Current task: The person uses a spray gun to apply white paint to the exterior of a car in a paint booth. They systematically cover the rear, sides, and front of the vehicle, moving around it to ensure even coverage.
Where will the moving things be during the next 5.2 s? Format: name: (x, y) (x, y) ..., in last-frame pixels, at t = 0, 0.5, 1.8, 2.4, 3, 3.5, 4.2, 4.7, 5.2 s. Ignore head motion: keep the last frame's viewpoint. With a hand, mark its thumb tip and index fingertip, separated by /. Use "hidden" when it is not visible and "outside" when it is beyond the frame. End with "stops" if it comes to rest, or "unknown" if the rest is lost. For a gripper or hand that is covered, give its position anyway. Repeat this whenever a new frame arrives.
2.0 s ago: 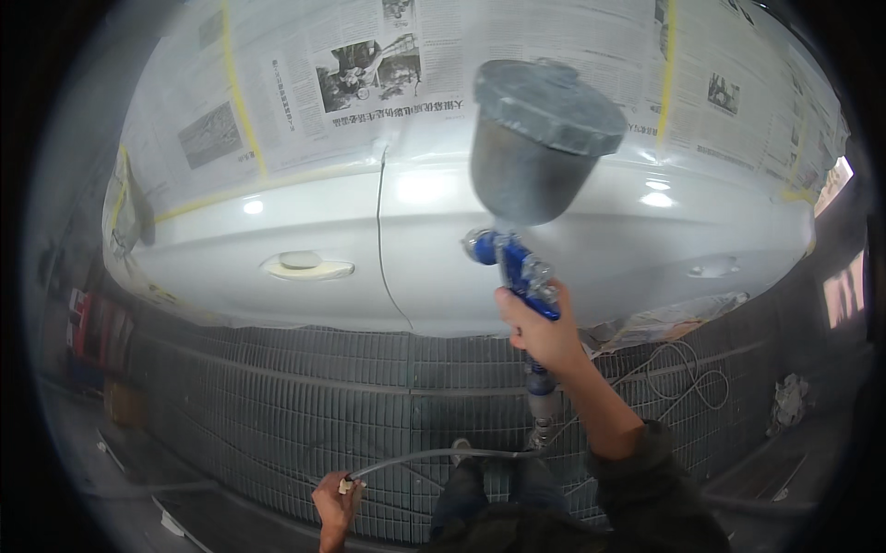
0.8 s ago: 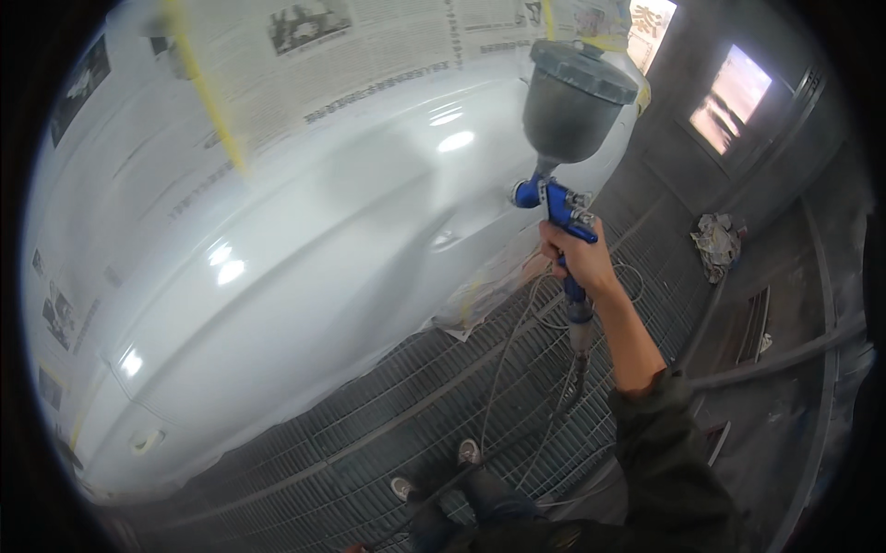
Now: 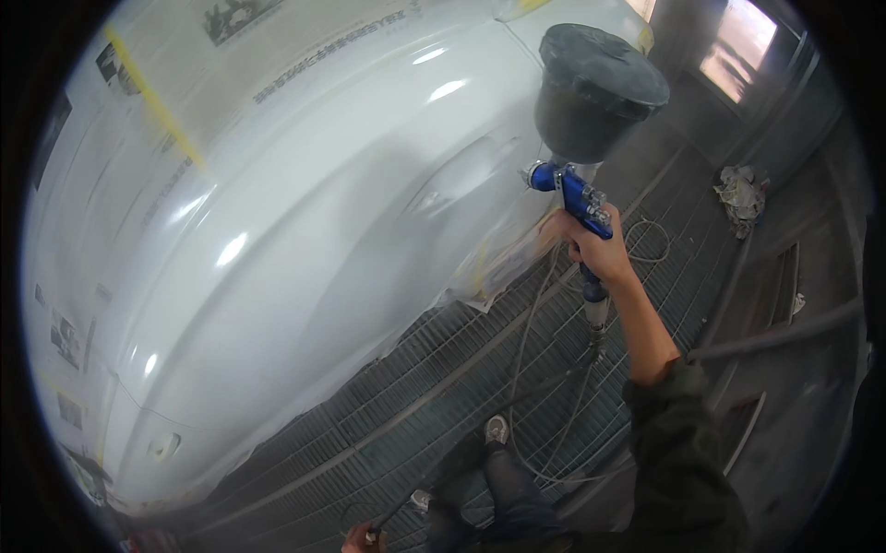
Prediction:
blue spray gun with grey cup: (576, 180) (399, 294) (347, 360) (537, 214) (557, 217) (432, 319) (269, 442) (324, 409) (461, 321)
long grey air hose: (468, 442) (387, 477) (388, 476) (440, 418) (440, 415) (390, 456) (341, 515) (363, 484) (406, 439)
left hand: (377, 532)/(371, 528) outside outside/(309, 551) (366, 517)/(360, 513) (379, 505)/(372, 501) (327, 531)/(323, 528) outside (317, 547)/(310, 543) (332, 512)/(327, 506)
right hand: (554, 211)/(566, 222) (388, 338)/(402, 337) (340, 390)/(340, 364) (522, 241)/(528, 261) (545, 241)/(550, 252) (420, 349)/(431, 353) (281, 470)/(275, 447) (322, 434)/(321, 417) (444, 344)/(450, 352)

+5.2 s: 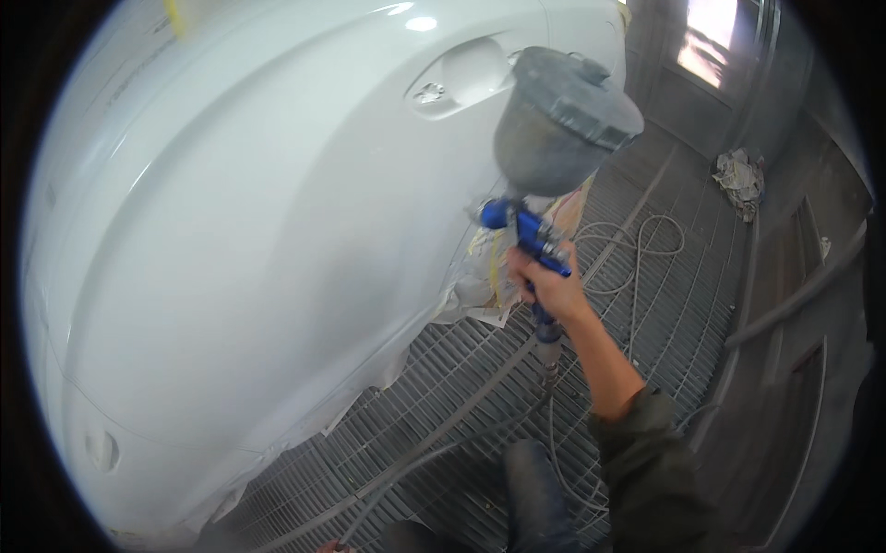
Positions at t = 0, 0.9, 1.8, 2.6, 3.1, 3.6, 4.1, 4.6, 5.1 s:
blue spray gun with grey cup: (529, 213) (490, 250) (247, 461) (398, 323) (471, 279) (333, 388) (278, 449) (357, 392) (439, 335)
long grey air hose: (446, 449) (422, 449) (348, 530) (393, 461) (373, 453) (361, 482) (346, 511) (374, 482) (396, 452)
left hand: (346, 552)/(338, 545) (341, 536)/(336, 526) outside (329, 529)/(324, 517) (332, 522)/(329, 514) (315, 540)/(310, 532) outside/(309, 551) (322, 540)/(318, 527) (333, 522)/(331, 507)
right hand: (510, 250)/(518, 264) (482, 286)/(491, 291) (262, 483)/(273, 478) (397, 346)/(406, 354) (458, 297)/(465, 300) (335, 412)/(344, 413) (285, 471)/(280, 453) (356, 413)/(364, 416) (430, 352)/(434, 358)

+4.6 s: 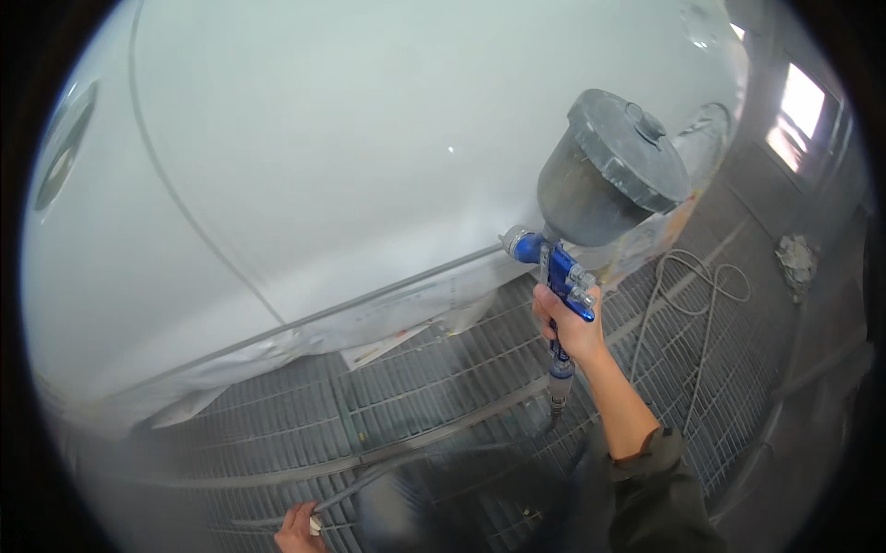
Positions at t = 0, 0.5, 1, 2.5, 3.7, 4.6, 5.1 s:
blue spray gun with grey cup: (562, 249) (650, 226) (591, 271) (593, 300) (700, 235) (752, 186) (767, 222)
long grey air hose: (436, 451) (480, 412) (458, 440) (478, 425) (679, 363) (733, 264) (741, 255)
left hand: (307, 530)/(309, 507) (336, 503)/(344, 479) (331, 519)/(334, 501) (373, 504)/(382, 484) (690, 378)/(677, 360) (750, 260)/(735, 252) (774, 254)/(765, 250)
right hand: (538, 287)/(544, 299) (628, 249)/(626, 261) (567, 299)/(570, 310) (576, 327)/(571, 324) (707, 263)/(702, 209) (752, 195)/(745, 173) (757, 208)/(750, 209)

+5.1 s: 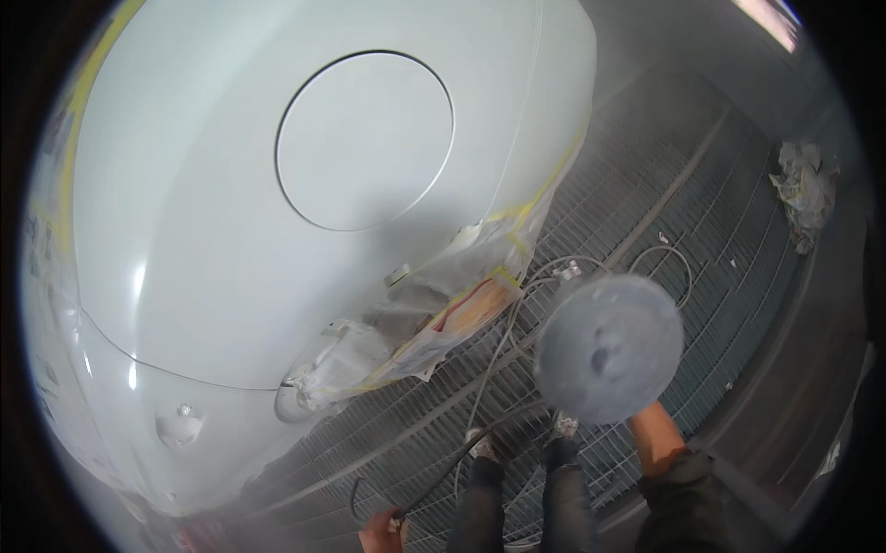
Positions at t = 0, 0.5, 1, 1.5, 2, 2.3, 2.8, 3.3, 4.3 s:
blue spray gun with grey cup: (606, 351) (585, 282) (377, 424) (449, 349) (619, 154) (617, 152) (324, 386) (278, 389) (632, 9)
long grey air hose: (471, 442) (481, 446) (418, 504) (479, 469) (544, 417) (535, 421) (443, 494) (446, 505) (574, 404)
left hand: (402, 520)/(398, 508) (374, 527)/(369, 519) (350, 546)/(339, 538) (369, 531)/(363, 522) (410, 519)/(401, 507) (406, 522)/(397, 512) outside/(353, 548) outside/(333, 549) (428, 537)/(412, 527)
right hand: (585, 326)/(582, 311) (567, 320)/(566, 299) (375, 470)/(376, 449) (453, 412)/(446, 365) (624, 205)/(617, 161) (620, 213)/(615, 158) (373, 446)/(342, 377) (328, 452)/(295, 377) (666, 60)/(624, 17)

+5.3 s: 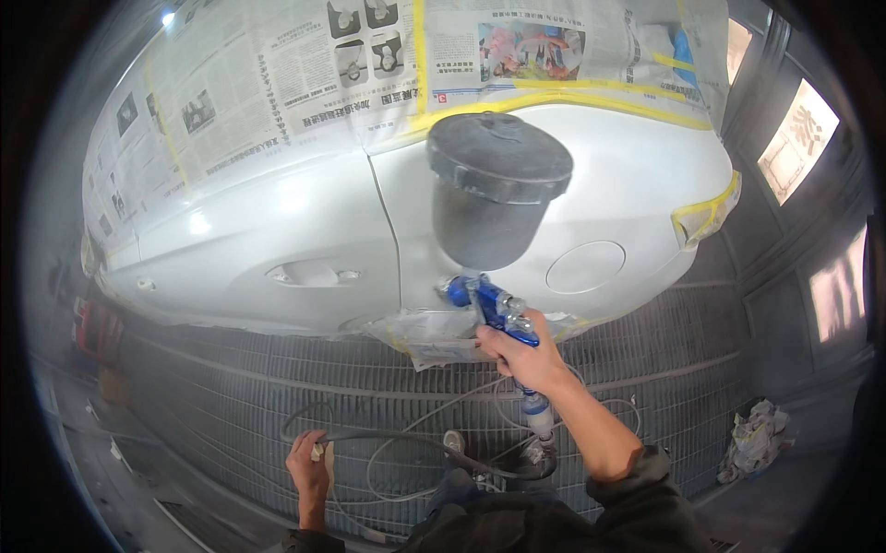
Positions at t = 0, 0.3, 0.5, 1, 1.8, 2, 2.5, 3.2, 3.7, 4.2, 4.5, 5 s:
blue spray gun with grey cup: (487, 283) (576, 272) (642, 269) (754, 254) (612, 225) (509, 214) (539, 202) (774, 217) (778, 210) (692, 180) (546, 158) (486, 131)
long grey air hose: (432, 444) (480, 436) (516, 435) (585, 414) (483, 423) (450, 436) (482, 434) (604, 410) (606, 400) (544, 410) (473, 418) (464, 414)
left hand: (323, 446)/(320, 434) (354, 438)/(352, 425) (386, 436)/(384, 422) (441, 437)/(438, 422) (344, 432)/(340, 419) (318, 432)/(313, 419) (340, 422)/(337, 409) (465, 417)/(464, 405) (468, 413)/(468, 401) (409, 425)/(405, 411) (345, 436)/(337, 424) (323, 432)/(319, 420)
right hand: (479, 330)/(491, 341) (567, 314)/(575, 320) (633, 306)/(637, 315) (745, 284)/(741, 267) (606, 269)/(607, 270) (511, 268)/(515, 268) (543, 254)/(552, 269) (770, 243)/(760, 231) (773, 233)/(764, 229) (689, 217)/(688, 223) (550, 209)/(551, 214) (493, 179)/(492, 182)

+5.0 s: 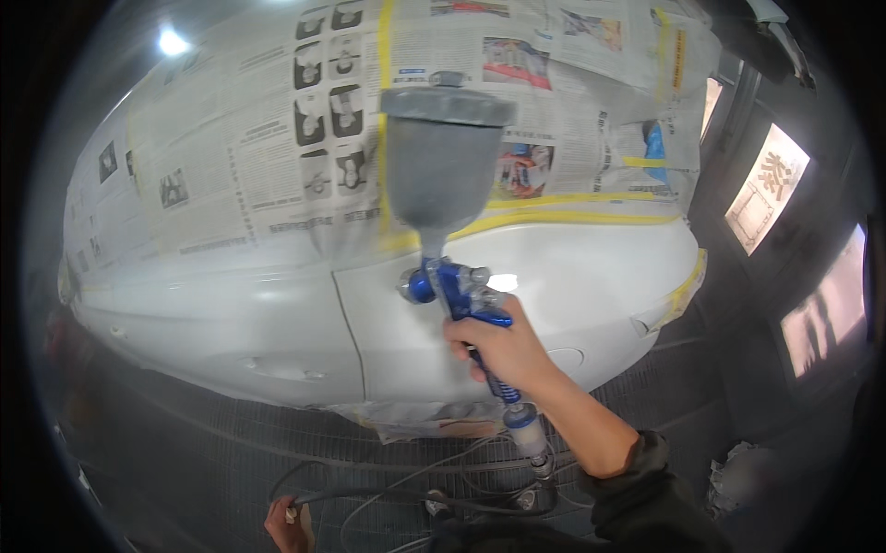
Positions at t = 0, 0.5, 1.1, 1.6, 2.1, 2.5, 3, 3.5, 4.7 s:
blue spray gun with grey cup: (446, 274) (696, 252) (734, 369) (745, 408) (667, 411) (579, 425) (586, 424) (553, 438) (608, 415)
long grey air hose: (429, 498) (526, 479) (579, 494) (606, 515) (584, 496) (556, 508) (551, 498) (534, 484) (548, 488)
left hand: (297, 510)/(292, 500) (387, 500)/(384, 489) (466, 532)/(462, 524) (513, 542)/(511, 534) (534, 529)/(533, 523) (519, 531)/(518, 526) (515, 518)/(514, 513) (508, 514)/(508, 509) (508, 513)/(504, 510)
right hand: (450, 326)/(449, 326) (691, 286)/(683, 292) (721, 396)/(715, 381) (736, 429)/(729, 422) (658, 433)/(655, 425) (584, 445)/(576, 422) (591, 444)/(583, 422) (559, 452)/(561, 434) (600, 437)/(602, 416)

